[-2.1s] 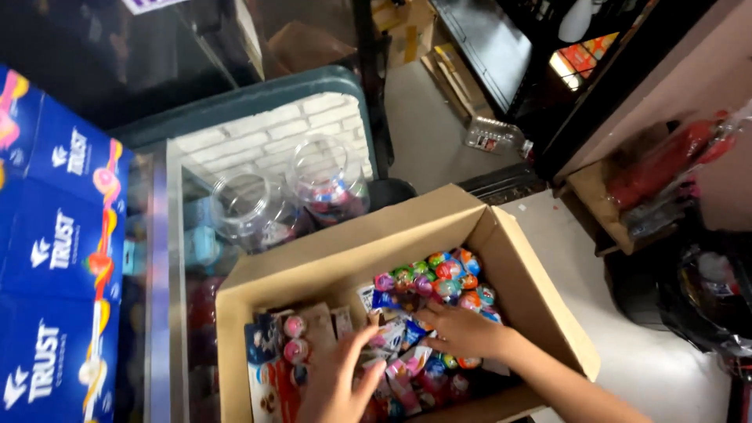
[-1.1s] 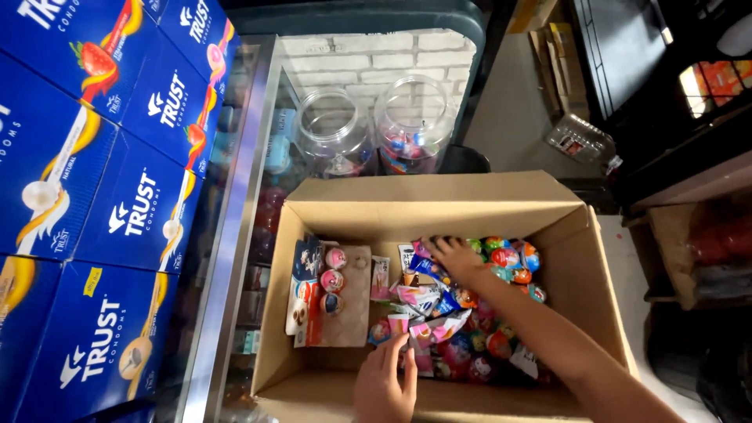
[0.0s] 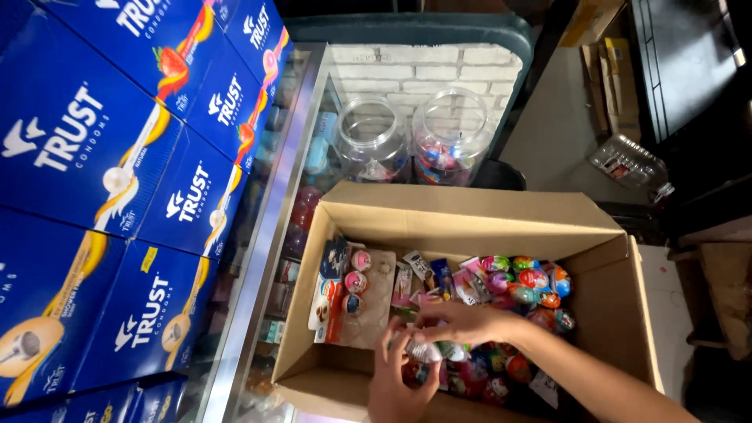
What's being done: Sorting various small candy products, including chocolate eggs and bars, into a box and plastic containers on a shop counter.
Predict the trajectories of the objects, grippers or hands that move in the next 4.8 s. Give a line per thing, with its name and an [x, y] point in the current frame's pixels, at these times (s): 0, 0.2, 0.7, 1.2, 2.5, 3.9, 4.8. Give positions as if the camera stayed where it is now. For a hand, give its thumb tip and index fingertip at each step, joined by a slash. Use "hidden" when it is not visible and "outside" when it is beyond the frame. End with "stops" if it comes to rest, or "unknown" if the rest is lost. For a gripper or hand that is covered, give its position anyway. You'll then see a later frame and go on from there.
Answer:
green and orange chocolate egg: [452, 350] [460, 304] [456, 132] hidden hidden hidden hidden
green and white chocolate egg: [424, 350] [419, 350] [424, 353] [441, 245] [461, 145] stops
white-backed chocolate egg: hidden hidden hidden hidden hidden [449, 359] [634, 260]
orange and white chocolate egg: hidden hidden hidden hidden hidden [428, 345] [505, 317]
left hand: [437, 364]/[410, 330] [438, 368]/[402, 331] [436, 362]/[414, 338] [435, 258]/[427, 244] [408, 351]/[407, 336] [434, 361]/[417, 326] [514, 324]/[489, 312]
right hand: [417, 338]/[420, 339] [442, 275]/[434, 293] [479, 159]/[456, 173] [512, 338]/[498, 330] [449, 357]/[434, 333] [426, 353]/[418, 342] [654, 266]/[619, 247]

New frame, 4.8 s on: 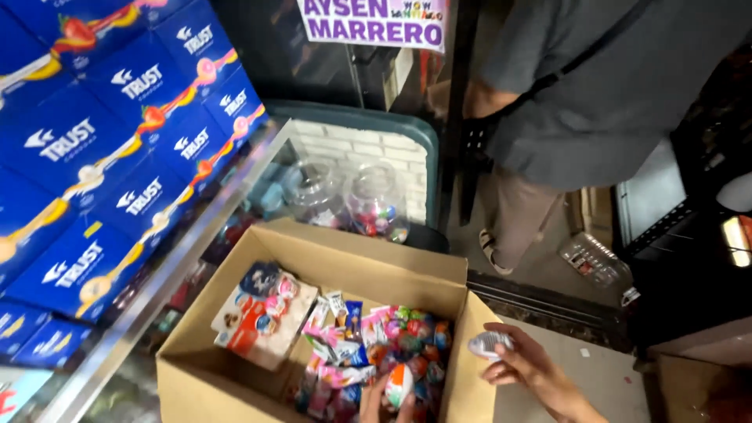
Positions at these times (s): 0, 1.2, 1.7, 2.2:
white-backed chocolate egg: [489, 345] [420, 211] hidden hidden
orange and white chocolate egg: [399, 385] [389, 341] [391, 319] [392, 190]
left hand: [405, 394]/[386, 376] [402, 346]/[380, 335] [390, 334]/[389, 330] [386, 352]/[381, 340]
right hand: [497, 352]/[485, 335] [418, 221]/[418, 206] [396, 313]/[377, 297] [389, 203]/[387, 186]

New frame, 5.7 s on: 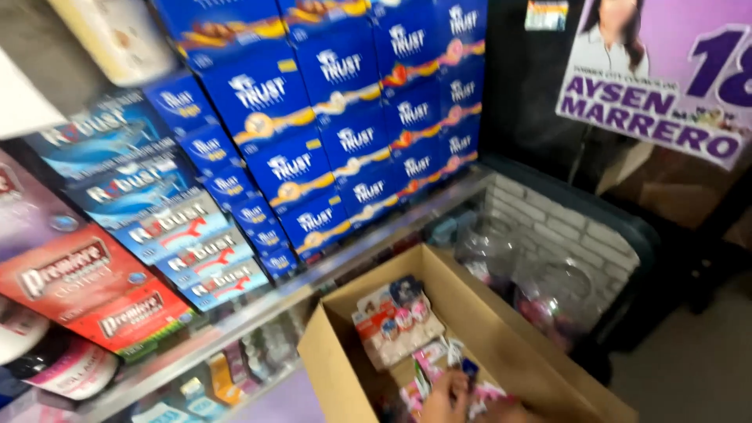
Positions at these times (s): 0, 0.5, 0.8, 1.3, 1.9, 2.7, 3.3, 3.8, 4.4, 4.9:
pink and white chocolate egg: hidden hidden hidden outside [588, 384] hidden hidden hidden hidden hidden
pink and blue chocolate egg: hidden hidden hidden outside outside [519, 400] [554, 295] stops
left hand: [462, 390]/[463, 383] [445, 385]/[444, 378] [454, 392]/[453, 385] outside/[505, 402] outside [538, 411]/[524, 372] [529, 392]/[512, 351] [516, 381]/[512, 354] [492, 371]/[486, 351] [475, 403]/[471, 385]
right hand: outside outside outside outside/[494, 413] [580, 391]/[580, 373] [548, 391]/[538, 364] [582, 284]/[589, 268] unknown

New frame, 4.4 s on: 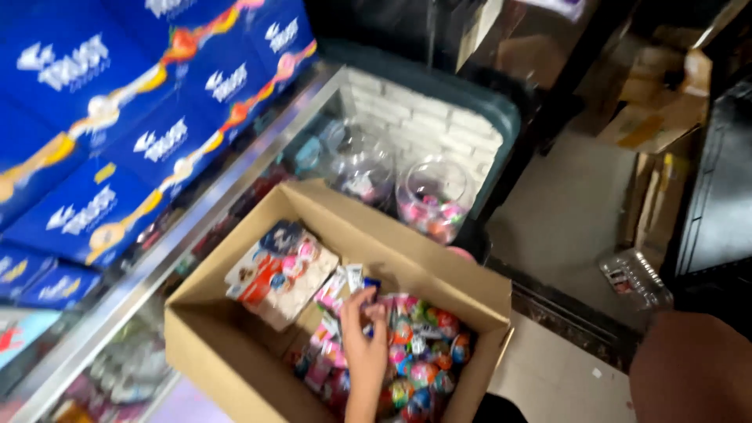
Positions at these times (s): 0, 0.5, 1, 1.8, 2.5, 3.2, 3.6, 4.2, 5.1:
blue and white chocolate egg: hidden hidden hidden [409, 299] [437, 201] hidden hidden hidden hidden
orange, teal and white chocolate egg: hidden hidden hidden [377, 304] [416, 240] [425, 201] stops
left hand: [381, 310]/[372, 292] [376, 335]/[370, 320] [371, 335]/[368, 318] [387, 315]/[372, 292] [412, 244]/[410, 241] [375, 324]/[375, 311] [369, 363]/[363, 350] [374, 364]/[366, 356] [386, 364]/[368, 332]
right hand: [441, 407]/[422, 388] [413, 338]/[399, 325] [400, 342]/[386, 340] [417, 308]/[392, 276] [484, 224]/[465, 229] [453, 261]/[441, 260] [411, 329]/[398, 319] [420, 322]/[407, 312] [397, 356]/[379, 344]

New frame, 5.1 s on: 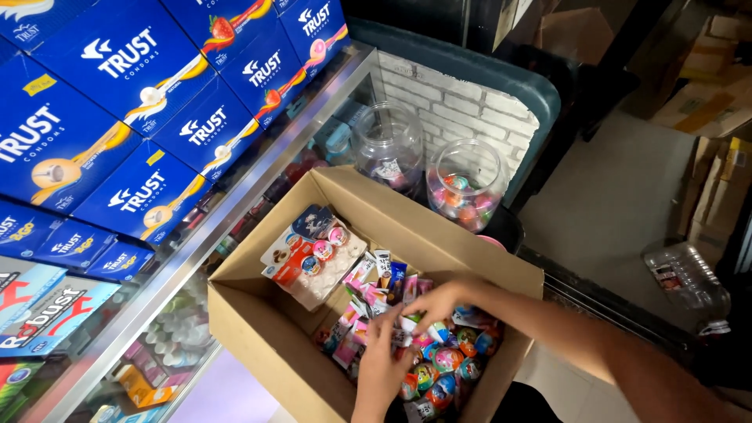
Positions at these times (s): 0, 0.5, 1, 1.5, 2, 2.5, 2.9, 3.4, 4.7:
blue and orange chocolate egg: [437, 330] [459, 242] [458, 188] [458, 188] hidden hidden hidden hidden hidden
green and pink chocolate egg: hidden [408, 317] [425, 303] [470, 235] [482, 176] stops
left hand: [411, 341]/[394, 310] [427, 323]/[407, 303] [429, 313]/[412, 285] [446, 322]/[428, 291] [431, 316]/[426, 295] [427, 312]/[424, 297] [419, 305]/[416, 291] [412, 304]/[409, 292] [451, 328]/[443, 293]
right hand: [420, 337]/[402, 325] [457, 224]/[445, 236] [439, 264]/[427, 257] [455, 248]/[452, 227] [478, 223]/[470, 217] [424, 293]/[414, 282] [466, 327]/[445, 308] [477, 335]/[459, 312] [456, 340]/[445, 325]

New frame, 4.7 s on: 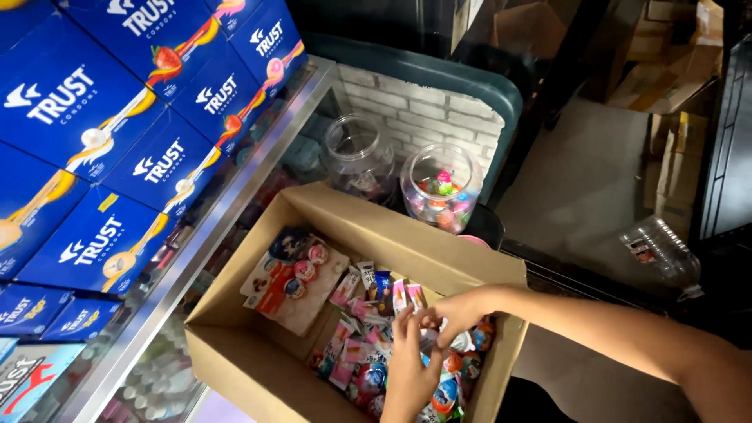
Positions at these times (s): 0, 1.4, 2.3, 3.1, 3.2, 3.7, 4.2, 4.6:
chocolate egg with white printed back: [459, 340] [435, 328] [439, 190] stops
pink and white candy bar: [416, 296] [416, 296] [416, 296] [416, 296] [416, 296] [416, 296] [425, 340] [378, 273]
white candy bar with dark lettering: hidden hidden hidden [435, 328] [435, 328] [425, 331] [403, 321] [370, 324]
left hand: [435, 344]/[423, 310] [446, 346]/[420, 303] [432, 340]/[428, 325] [411, 337]/[414, 319] [412, 338]/[413, 319] [416, 336]/[411, 319] [407, 337]/[388, 326] [379, 335]/[359, 324]
right hand: [444, 352]/[432, 337] [432, 348]/[420, 321] [442, 247]/[438, 243] [448, 337]/[422, 310] [448, 341]/[421, 312] [439, 325]/[435, 324] [400, 331]/[394, 323] [395, 262]/[382, 252]

